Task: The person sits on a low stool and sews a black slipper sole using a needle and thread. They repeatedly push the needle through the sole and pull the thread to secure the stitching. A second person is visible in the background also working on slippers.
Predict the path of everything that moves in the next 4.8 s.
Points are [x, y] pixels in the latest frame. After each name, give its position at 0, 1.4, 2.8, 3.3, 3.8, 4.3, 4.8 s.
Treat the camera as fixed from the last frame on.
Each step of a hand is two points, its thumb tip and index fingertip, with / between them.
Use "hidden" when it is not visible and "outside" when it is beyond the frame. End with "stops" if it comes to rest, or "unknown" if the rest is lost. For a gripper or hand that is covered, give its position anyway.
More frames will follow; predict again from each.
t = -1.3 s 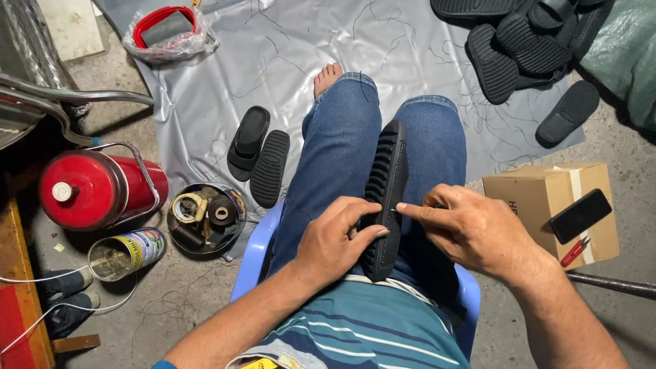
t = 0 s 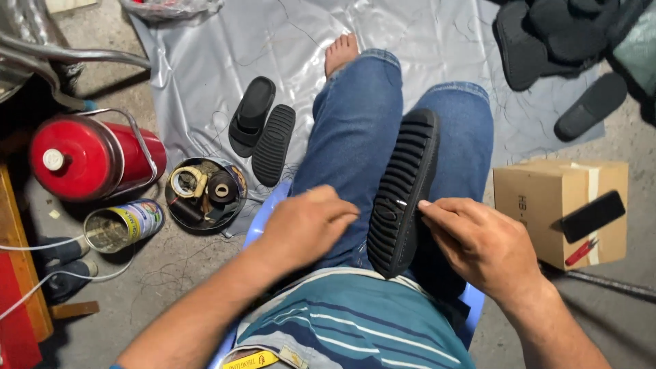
black slipper with ribbed sole: [404, 193] [413, 212] [411, 204] [407, 196] stops
sewing needle awl: [412, 205] [438, 211] hidden [427, 204] [444, 208] [415, 202] [415, 204]
black thread: hidden hidden [458, 220] [440, 215] [423, 210] hidden hidden
left hand: [351, 219]/[358, 214] [413, 213]/[416, 216] [384, 229]/[395, 198] [383, 273]/[405, 284] [350, 202]/[367, 198] [402, 229]/[400, 200] [400, 226]/[397, 206]
right hand: [430, 226]/[421, 205] [476, 240]/[444, 211] [519, 212]/[522, 186] [423, 199]/[419, 194] [434, 229]/[431, 199] [446, 222]/[419, 200] [446, 221]/[417, 199]

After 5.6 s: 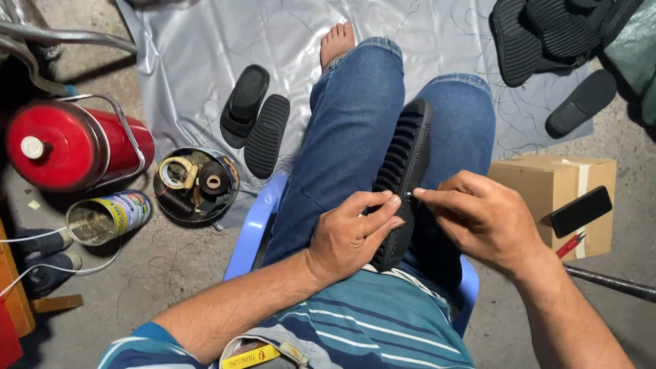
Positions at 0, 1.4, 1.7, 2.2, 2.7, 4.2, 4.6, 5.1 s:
black slipper with ribbed sole: [401, 184] [405, 187] [409, 190] [408, 198] [407, 192] [405, 196] [404, 192] [404, 190]
sewing needle awl: [411, 195] hidden hidden hidden [455, 221] [438, 193] [417, 191] [418, 191]
black thread: hidden hidden [436, 193] [429, 199] [423, 205] hidden hidden hidden
left hand: [398, 221]/[399, 200] [384, 202]/[427, 181] [401, 206]/[422, 177] [407, 201]/[413, 199] [397, 224]/[401, 218] [290, 139]/[287, 154] [404, 216]/[401, 192] [403, 214]/[403, 192]
right hand: [435, 207]/[417, 192] [443, 233]/[419, 192] [482, 231]/[454, 189] [427, 222]/[417, 219] [464, 212]/[455, 216] [467, 223]/[445, 192] [451, 212]/[422, 189] [449, 211]/[419, 188]

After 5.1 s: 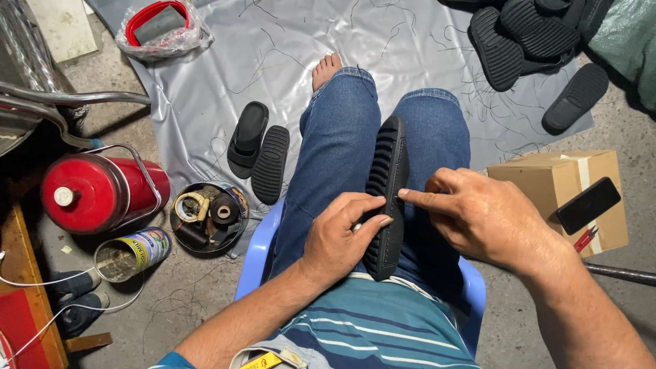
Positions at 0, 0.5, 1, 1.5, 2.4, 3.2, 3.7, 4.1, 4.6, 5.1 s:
sewing needle awl: [400, 198] [396, 195] [395, 193] [396, 196] [445, 197] [435, 197] [429, 198] [420, 186] [413, 194] [402, 191]
black thread: hidden hidden hidden hidden [423, 199] [442, 189] hidden hidden hidden hidden
left hand: [387, 220]/[383, 199] [384, 219]/[384, 200] [377, 215]/[388, 200] [367, 194]/[373, 181] [406, 201]/[409, 195] [381, 226]/[386, 224] [368, 224]/[376, 223] [377, 210]/[388, 187] [272, 153]/[266, 144] [390, 213]/[384, 188]
right hand: [431, 213]/[400, 195] [423, 205]/[402, 190] [412, 206]/[408, 192] [426, 212]/[406, 195] [469, 215]/[444, 182] [556, 172]/[564, 201] [420, 200]/[420, 193] [412, 184]/[409, 179] [447, 218]/[420, 191] [435, 204]/[405, 187]

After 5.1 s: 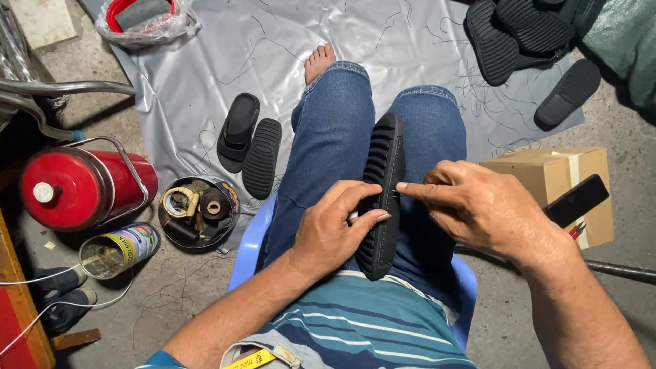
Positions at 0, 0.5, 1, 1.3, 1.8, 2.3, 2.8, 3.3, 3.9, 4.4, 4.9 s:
sewing needle awl: [397, 191] [392, 188] [387, 186] [398, 191] [407, 190] [416, 188] [425, 187] [422, 182] [419, 177] [428, 181] [400, 189]
black thread: hidden hidden hidden hidden hidden [430, 199] [408, 195] [441, 195] hidden hidden hidden
left hand: [385, 214]/[379, 189] [386, 213]/[385, 195] [386, 213]/[386, 193] [338, 207]/[341, 208] [374, 200]/[391, 179] [411, 208]/[418, 179] [387, 210]/[388, 203] [376, 217]/[380, 170] [391, 242]/[383, 175] [271, 143]/[278, 178] [390, 213]/[382, 189]
right hand: [430, 204]/[400, 187] [422, 212]/[400, 184] [404, 194]/[402, 187] [416, 206]/[406, 187] [420, 208]/[404, 187] [476, 217]/[442, 179] [428, 192]/[421, 190] [532, 148]/[545, 137] [415, 177]/[411, 173] [458, 210]/[436, 173] [435, 205]/[405, 184]

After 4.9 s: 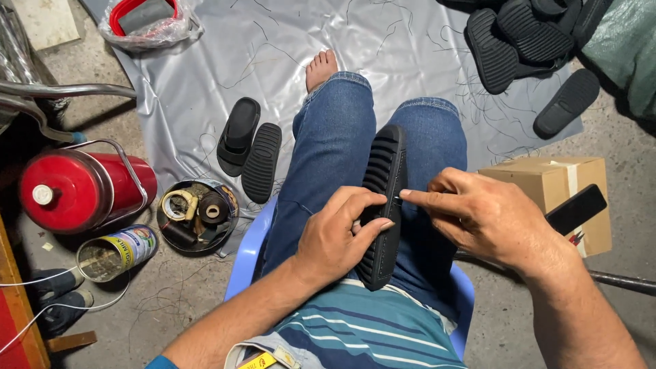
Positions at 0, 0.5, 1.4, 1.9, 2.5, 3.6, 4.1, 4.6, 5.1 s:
black slipper with ribbed sole: [381, 207] [383, 206] [382, 203] [383, 204] [386, 207] [396, 216] [386, 211] [385, 211] [381, 207]
sewing needle awl: [399, 199] [398, 197] [396, 194] [391, 194] hidden [403, 210] [410, 202] [417, 195] [417, 191]
black thread: hidden hidden hidden hidden [426, 197] hidden outside hidden hidden
left hand: [388, 223]/[381, 199] [384, 218]/[387, 203] [343, 217]/[348, 210] [371, 204]/[376, 178] [407, 218]/[412, 176] [388, 225]/[392, 219] [375, 225]/[382, 222] [372, 256]/[384, 269] [365, 210]/[382, 195]
right hand: [433, 216]/[404, 194] [427, 219]/[404, 190] [415, 213]/[405, 192] [421, 216]/[402, 193] [470, 228]/[441, 187] [414, 214]/[413, 213] outside [407, 192]/[403, 183] [403, 189]/[400, 183]

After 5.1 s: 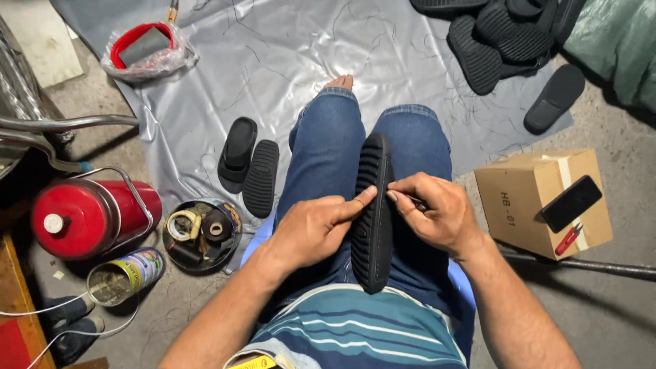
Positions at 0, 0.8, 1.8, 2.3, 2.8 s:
sewing needle awl: [405, 196] [388, 196] [388, 194] [380, 191] hidden
left hand: [356, 216]/[372, 201] [366, 214]/[359, 185] [377, 222]/[372, 200] [359, 217]/[364, 204] [376, 225]/[384, 224]
right hand: [391, 194]/[388, 189] [425, 211]/[389, 190] [412, 204]/[390, 189] [406, 210]/[391, 193] [407, 209]/[390, 194]

